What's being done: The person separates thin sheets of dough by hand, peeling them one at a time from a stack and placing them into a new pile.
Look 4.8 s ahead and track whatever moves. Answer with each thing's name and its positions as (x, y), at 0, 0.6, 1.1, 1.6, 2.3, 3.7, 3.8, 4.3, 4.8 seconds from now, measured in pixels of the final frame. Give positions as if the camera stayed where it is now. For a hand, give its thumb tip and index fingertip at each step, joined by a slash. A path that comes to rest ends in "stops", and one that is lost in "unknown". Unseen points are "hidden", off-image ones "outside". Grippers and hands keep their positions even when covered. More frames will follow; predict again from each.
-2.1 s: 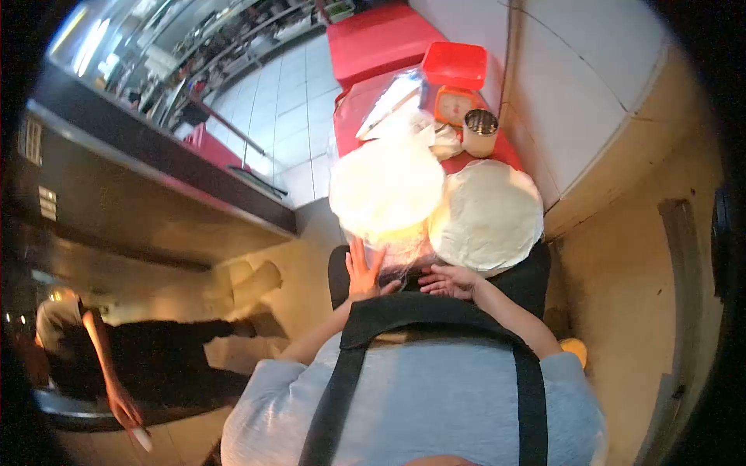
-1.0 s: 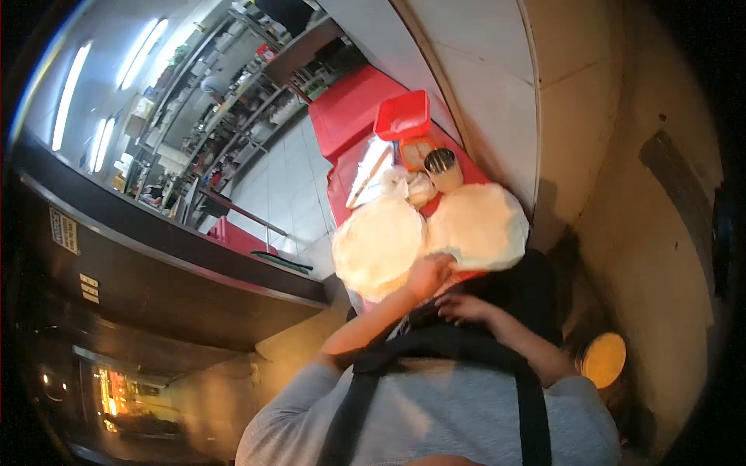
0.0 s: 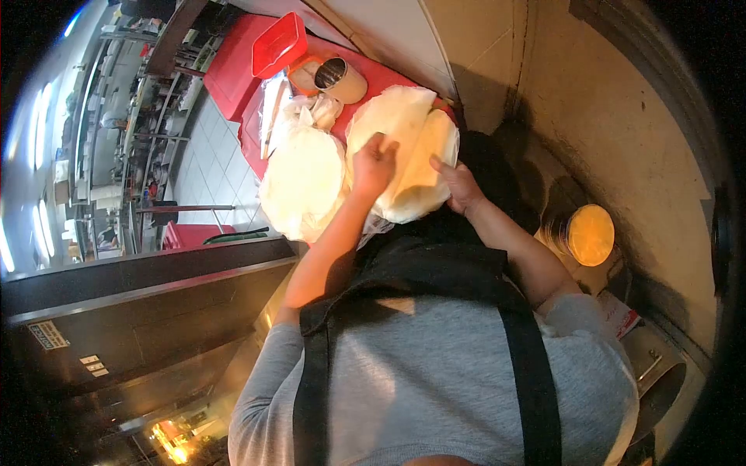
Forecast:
thin round dough sheet: (390, 137) (399, 143) (399, 140) (391, 142) (402, 174) (381, 159) stops
left hand: (396, 146)/(386, 148) (427, 186)/(427, 171) (416, 178)/(416, 169) (389, 178)/(385, 136) (325, 168)/(323, 170) (426, 190)/(418, 185) (424, 191)/(416, 187) (419, 182)/(405, 170) (426, 195)/(415, 177)
right hand: (433, 157)/(427, 150) (445, 154)/(431, 156) (451, 153)/(430, 160) (449, 148)/(410, 164) (464, 137)/(420, 137) (432, 164)/(424, 163) (432, 164)/(424, 163) (421, 169)/(414, 167) (427, 163)/(419, 167)

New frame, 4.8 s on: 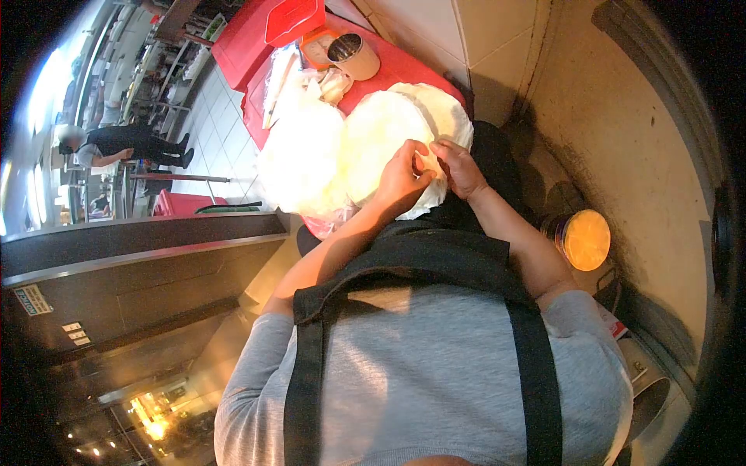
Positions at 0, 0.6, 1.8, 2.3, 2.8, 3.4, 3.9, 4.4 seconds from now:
left hand: (431, 175)/(422, 156) (433, 176)/(419, 160) (423, 159)/(409, 161) (417, 157)/(407, 158) (426, 166)/(418, 164) stops
right hand: (436, 143)/(426, 146) (432, 146)/(430, 150) (423, 159)/(416, 161) (423, 157)/(417, 160) (431, 153)/(424, 157) (431, 151)/(422, 151) (430, 154)/(426, 155) (429, 157)/(424, 157)

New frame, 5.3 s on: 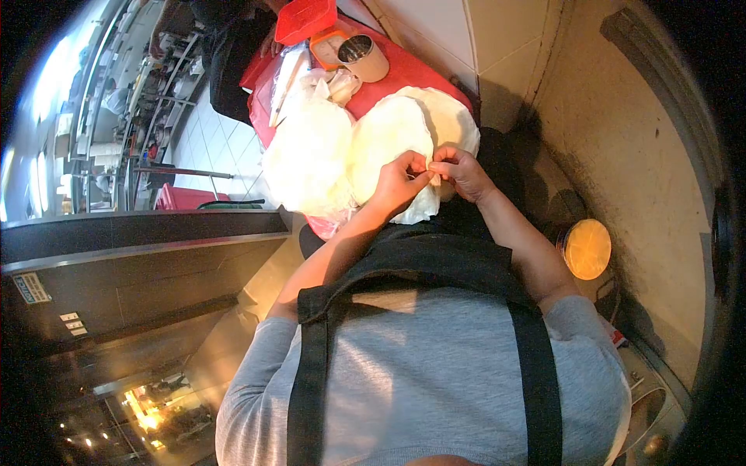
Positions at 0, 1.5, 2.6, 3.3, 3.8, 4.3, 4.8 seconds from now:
thin round dough sheet: (390, 140) (409, 135) (367, 148) stops
left hand: (431, 174)/(425, 168) (368, 171)/(378, 163) (421, 172)/(409, 157) (407, 163)/(401, 164) (390, 156)/(388, 160) (395, 159)/(394, 156) (406, 160)/(400, 161)
right hand: (432, 166)/(435, 164) (451, 133)/(409, 119) (423, 153)/(418, 153) stops

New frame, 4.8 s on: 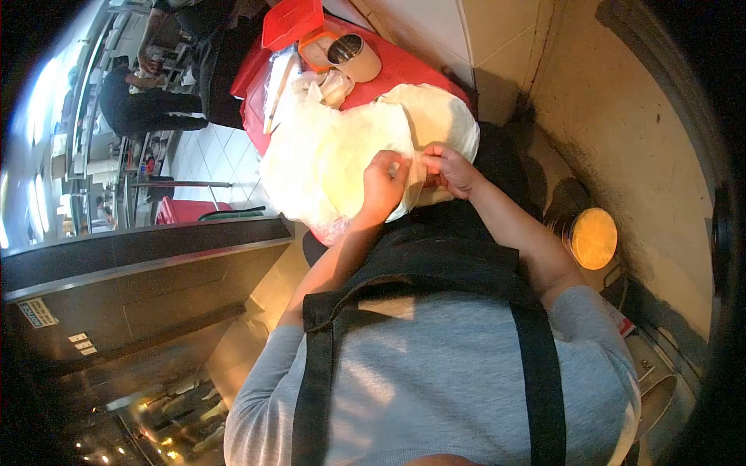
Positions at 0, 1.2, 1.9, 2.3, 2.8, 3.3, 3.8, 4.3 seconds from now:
thin round dough sheet: (361, 149) (349, 164) (338, 208) (280, 249) (248, 268) (245, 259) (252, 217) (314, 212)
thin round dough sheet: (413, 165) (403, 162) (414, 162) (413, 157) (407, 157) (449, 123) (570, 90) (425, 106)
left hand: (406, 161)/(399, 162) (376, 149)/(364, 148) (323, 168)/(323, 162) (268, 202)/(267, 197) (233, 225)/(242, 217) (219, 239)/(225, 231) (253, 143)/(262, 124) (343, 191)/(337, 180)
right hand: (422, 157)/(418, 158) (423, 155)/(421, 151) (431, 140)/(432, 134) (440, 124)/(435, 122) (446, 121)/(449, 125) (500, 88)/(495, 84) (632, 60)/(593, 41) (441, 42)/(414, 41)

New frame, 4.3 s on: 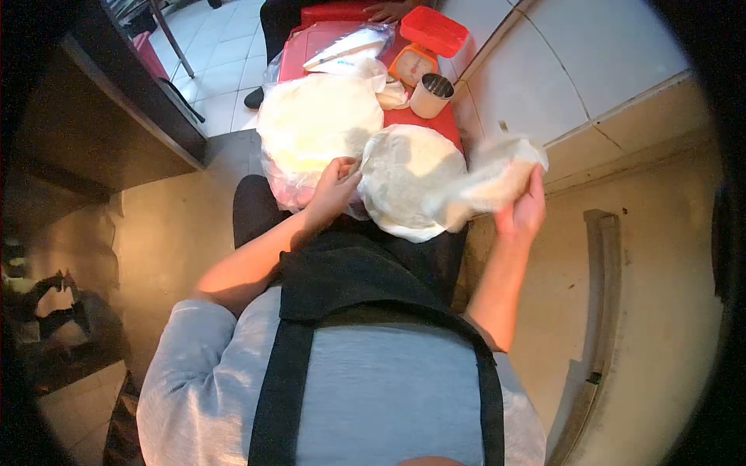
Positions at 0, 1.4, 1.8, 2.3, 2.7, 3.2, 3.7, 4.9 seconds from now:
thin round dough sheet: (410, 181) (533, 223) stops
thin round dough sheet: (490, 183) (420, 173) (422, 171) (422, 176) (425, 191) (421, 189) (422, 187) (421, 207)
left hand: (358, 172)/(353, 160) (426, 213)/(420, 207) (418, 195)/(416, 194) (421, 198)/(418, 196) (426, 187)/(424, 184) (414, 211)/(422, 209) (437, 208)/(428, 195) (414, 199)/(419, 194)
right hand: (538, 170)/(523, 152) (423, 215)/(419, 209) (425, 212)/(421, 214) (426, 209)/(422, 206) (431, 212)/(429, 206) (446, 203)/(438, 199) (432, 212)/(428, 208) (443, 204)/(440, 202)

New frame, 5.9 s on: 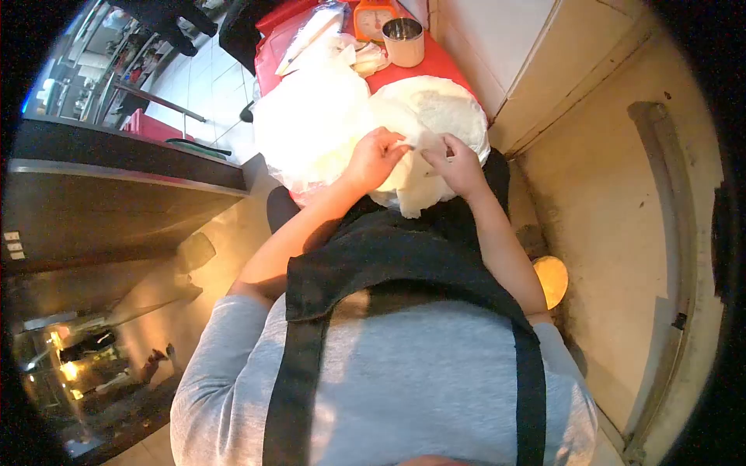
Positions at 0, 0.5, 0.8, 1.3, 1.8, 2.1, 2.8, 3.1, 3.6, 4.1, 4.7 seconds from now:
thin round dough sheet: (410, 163) (383, 123) (407, 161) (403, 156) (421, 164) (422, 164) (416, 141) (413, 138) (434, 137) (437, 135) (379, 52)
thin round dough sheet: hidden hidden hidden hidden (378, 167) (374, 162) (309, 141) (315, 143) (255, 174) (270, 82) (304, 112)
left hand: (403, 149)/(399, 143) (351, 79)/(362, 74) (382, 121)/(391, 124) (405, 156)/(404, 116) (393, 125)/(389, 119) (360, 130)/(358, 139) (267, 135)/(268, 140) (280, 162)/(283, 165) (215, 170)/(224, 164) (221, 69)/(239, 53) (286, 152)/(268, 132)
right hand: (425, 153)/(432, 144) (414, 107)/(394, 105) (443, 154)/(434, 148) (414, 151)/(414, 148) (438, 156)/(445, 155) (434, 146)/(445, 142) (458, 100)/(460, 108) (449, 133)/(457, 131) (485, 121)/(488, 125) (499, 131)/(491, 127) (368, 71)/(369, 34)

